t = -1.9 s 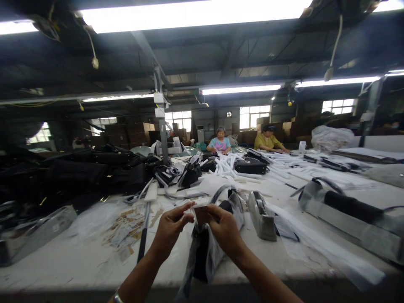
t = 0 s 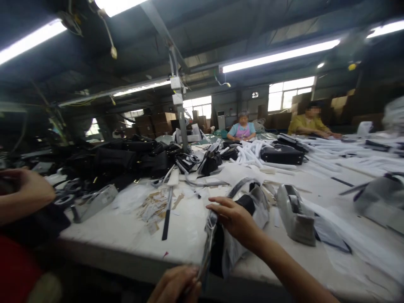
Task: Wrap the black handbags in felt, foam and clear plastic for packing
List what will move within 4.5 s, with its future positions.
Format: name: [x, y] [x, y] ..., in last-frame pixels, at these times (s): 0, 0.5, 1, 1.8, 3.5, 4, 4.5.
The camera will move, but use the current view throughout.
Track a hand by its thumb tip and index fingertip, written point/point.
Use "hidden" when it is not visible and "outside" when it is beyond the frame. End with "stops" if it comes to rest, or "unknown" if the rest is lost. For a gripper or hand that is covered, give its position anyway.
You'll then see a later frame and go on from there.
felt-wrapped black handbag: [234, 231] [234, 234] [236, 237] [232, 237] [321, 221] outside outside
small brown cardboard piece: hidden hidden [209, 250] [198, 262] hidden hidden hidden

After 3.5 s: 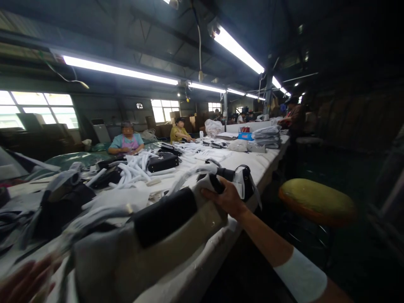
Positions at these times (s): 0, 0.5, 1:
felt-wrapped black handbag: [161, 240] [222, 184] [222, 184]
right hand: [203, 191]/[207, 186] [233, 183]/[241, 182] [257, 181]/[260, 179]

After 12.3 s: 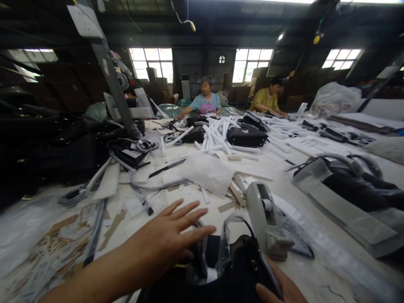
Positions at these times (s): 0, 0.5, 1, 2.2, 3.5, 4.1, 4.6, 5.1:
black handbag with gold clasp: [211, 278] [209, 258] [205, 267] [203, 273] [203, 276] [202, 281] [203, 272] [200, 277]
left hand: [189, 248]/[214, 233] [193, 192]/[195, 192] [189, 196]/[192, 185] [174, 294]/[200, 290] outside [195, 294]/[200, 280] [195, 292]/[198, 276] [192, 290]/[199, 276]

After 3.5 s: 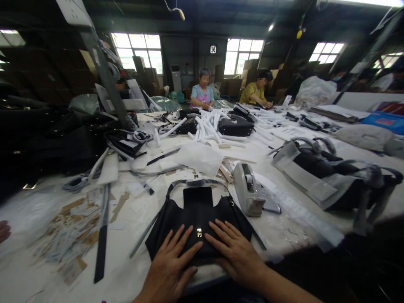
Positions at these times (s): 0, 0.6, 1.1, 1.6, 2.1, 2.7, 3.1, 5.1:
black handbag with gold clasp: [199, 229] [198, 231] [199, 228] [196, 228] [198, 230] [197, 230] [198, 230] [194, 238]
white felt sheet: [201, 157] [201, 157] [201, 157] [201, 157] [201, 157] [201, 157] [201, 157] [192, 219]
left hand: [189, 264]/[201, 243] [193, 239]/[196, 232] [193, 240]/[195, 231] [191, 238]/[196, 230] [192, 239]/[195, 231] [192, 239]/[193, 231] [193, 240]/[195, 230] [194, 243]/[198, 231]
right hand: [220, 258]/[205, 236] [213, 234]/[205, 230] [197, 177]/[195, 174] [197, 184]/[197, 186] [197, 230]/[199, 231] [200, 224]/[194, 225] [209, 239]/[203, 219] [236, 239]/[223, 239]

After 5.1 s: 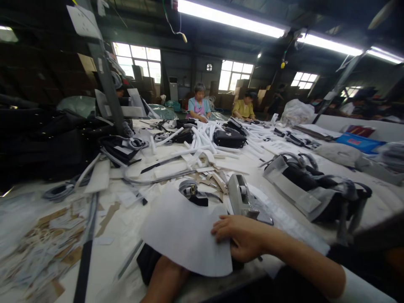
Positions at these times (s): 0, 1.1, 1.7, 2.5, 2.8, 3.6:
black handbag with gold clasp: [189, 252] [193, 254] [194, 256] [191, 252] [193, 250] [196, 245]
left hand: [189, 258]/[194, 245] [192, 261]/[192, 259] [183, 267]/[184, 250] [174, 270]/[185, 256] [182, 284]/[189, 271] [189, 258]/[191, 238]
right hand: [233, 252]/[220, 252] [197, 274]/[191, 233] [205, 253]/[200, 252] [204, 266]/[193, 237] [204, 266]/[192, 238] [202, 262]/[195, 232]

